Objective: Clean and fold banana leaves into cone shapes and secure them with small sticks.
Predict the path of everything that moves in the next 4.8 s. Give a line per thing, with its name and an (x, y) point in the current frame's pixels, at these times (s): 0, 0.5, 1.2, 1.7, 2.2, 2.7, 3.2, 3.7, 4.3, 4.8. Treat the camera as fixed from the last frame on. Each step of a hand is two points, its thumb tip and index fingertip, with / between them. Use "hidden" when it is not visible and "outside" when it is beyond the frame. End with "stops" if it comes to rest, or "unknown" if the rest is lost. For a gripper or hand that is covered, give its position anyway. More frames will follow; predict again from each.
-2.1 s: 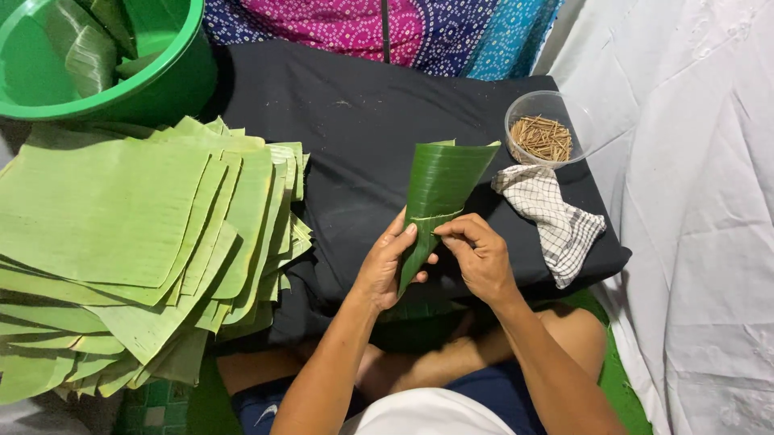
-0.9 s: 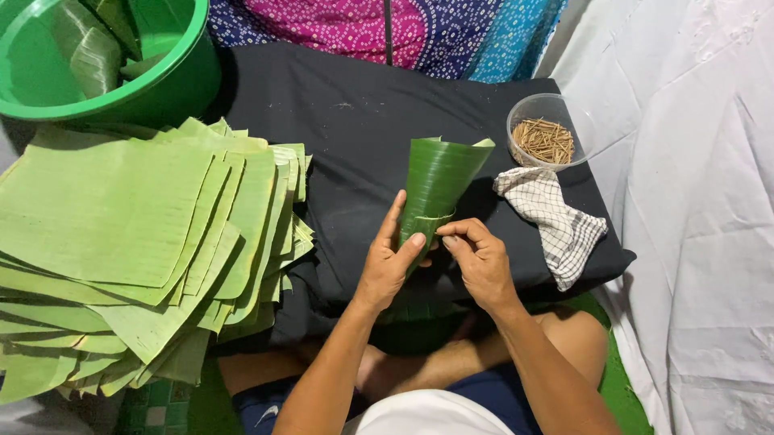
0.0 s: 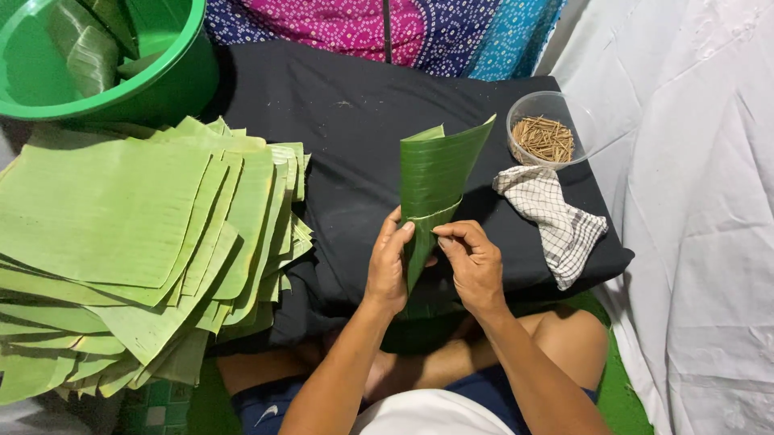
green banana leaf cone: (432, 193) (433, 193) (418, 228) (419, 240) (416, 242) (410, 238) (407, 239) (408, 238) (408, 241) (405, 245)
small wooden stick: (434, 232) (436, 232) (433, 244) (434, 254) hidden hidden hidden hidden hidden hidden
left hand: (409, 225)/(415, 202) (413, 225)/(416, 202) (412, 248)/(398, 159) (414, 262)/(410, 166) (415, 264)/(407, 184) (409, 235)/(405, 217) (408, 258)/(413, 242) (404, 253)/(410, 240) (404, 250)/(409, 238) (406, 254)/(408, 245)
right hand: (442, 238)/(436, 231) (445, 240)/(439, 233) (443, 248)/(435, 244) (443, 255)/(437, 250) (440, 262)/(435, 255) (444, 259)/(439, 252) (448, 258)/(441, 253) (450, 263)/(437, 257) (453, 263)/(431, 257) (436, 265)/(429, 262)

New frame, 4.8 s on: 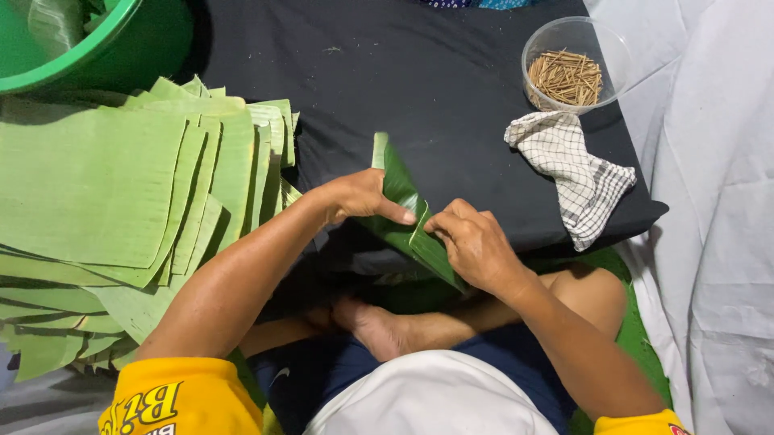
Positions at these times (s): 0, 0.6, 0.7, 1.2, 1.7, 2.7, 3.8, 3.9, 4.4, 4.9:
left hand: (407, 220)/(409, 209) (407, 238)/(408, 219) (409, 236)/(408, 215) (413, 228)/(412, 205) (413, 228)/(409, 197) (414, 240)/(409, 204) (414, 233)/(403, 197) (414, 233)/(403, 198) (415, 231)/(404, 201) (414, 228)/(403, 193)
right hand: (438, 231)/(431, 228) (438, 232)/(429, 229) (443, 227)/(432, 227) (439, 210)/(438, 203) (438, 208)/(439, 203) (436, 207)/(437, 204) (440, 206)/(441, 202) (440, 205)/(441, 202) (439, 205)/(440, 203) (435, 214)/(436, 212)

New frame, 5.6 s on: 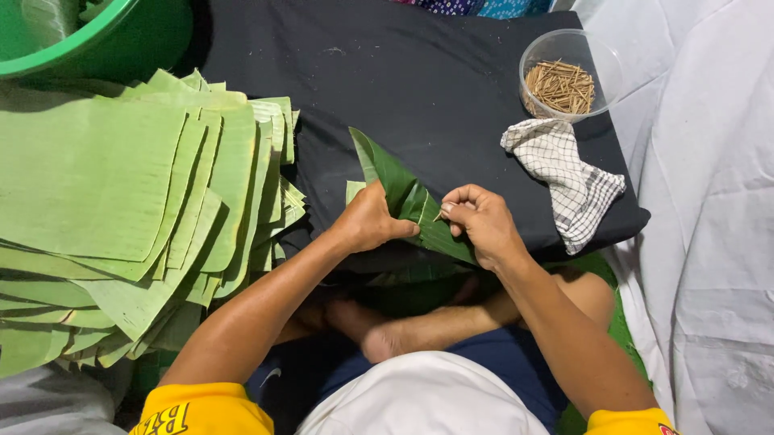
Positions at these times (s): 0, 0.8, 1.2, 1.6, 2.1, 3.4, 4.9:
green banana leaf cone: (410, 202) (407, 201) (407, 200) (406, 201) (407, 204) (392, 188) (392, 196)
small wooden stick: (438, 215) (437, 215) (436, 215) (434, 214) (447, 203) (464, 185) (429, 217)
left hand: (414, 231)/(411, 209) (416, 230)/(400, 194) (416, 230)/(400, 197) (415, 224)/(405, 193) (413, 227)/(403, 208) (403, 206)/(393, 200) (407, 223)/(391, 224)
right hand: (443, 208)/(443, 205) (441, 205)/(441, 205) (440, 206)/(440, 205) (436, 210)/(439, 205) (461, 188)/(462, 183) (479, 190)/(475, 181) (442, 214)/(435, 208)

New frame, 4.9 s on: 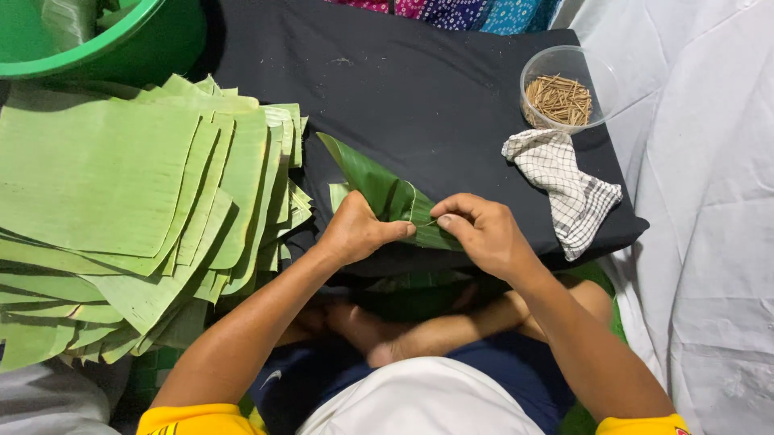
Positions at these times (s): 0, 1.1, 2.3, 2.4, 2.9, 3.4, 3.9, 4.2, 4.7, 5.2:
green banana leaf cone: (394, 202) (405, 208) (391, 188) (392, 186) (403, 179) (404, 162) (413, 173) (407, 173) (427, 183) (404, 203)
small wooden stick: (431, 222) (429, 234) (415, 208) (415, 206) (424, 201) (426, 199) (416, 217) (410, 227) hidden hidden
left hand: (409, 228)/(393, 229) (418, 238)/(411, 221) (391, 146)/(369, 130) (386, 135)/(372, 133) (376, 125)/(371, 128) (412, 182)/(394, 160) (412, 207)/(405, 174) (405, 204)/(397, 168) (398, 220)/(379, 160) (373, 219)/(390, 205)
right hand: (443, 219)/(436, 213) (437, 228)/(438, 225) (428, 224)/(420, 198) (428, 221)/(422, 197) (437, 219)/(430, 195) (422, 220)/(427, 192) (435, 200)/(437, 171) (441, 186)/(480, 127) (475, 213)/(475, 190) (456, 226)/(468, 232)

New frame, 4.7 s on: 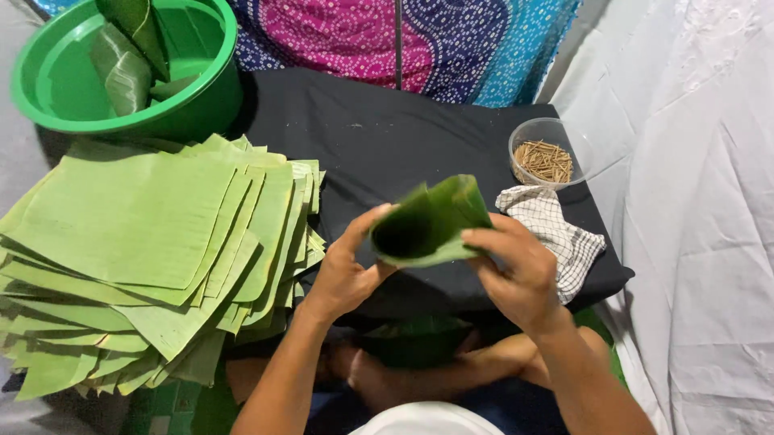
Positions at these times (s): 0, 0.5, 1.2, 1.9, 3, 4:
green banana leaf cone: (429, 227) (409, 244) (411, 270) (412, 208) (422, 224) (372, 193)
small wooden stick: hidden hidden hidden (388, 253) (409, 271) (369, 245)
left hand: (403, 259)/(389, 207) (381, 259)/(397, 246) (381, 280)/(386, 273) (381, 227)/(365, 185) (411, 234)/(400, 195) (358, 228)/(335, 177)
right hand: (471, 254)/(471, 233) (455, 265)/(466, 271) (455, 321)/(460, 320) (451, 217)/(487, 158) (427, 221)/(436, 202) (394, 223)/(387, 194)

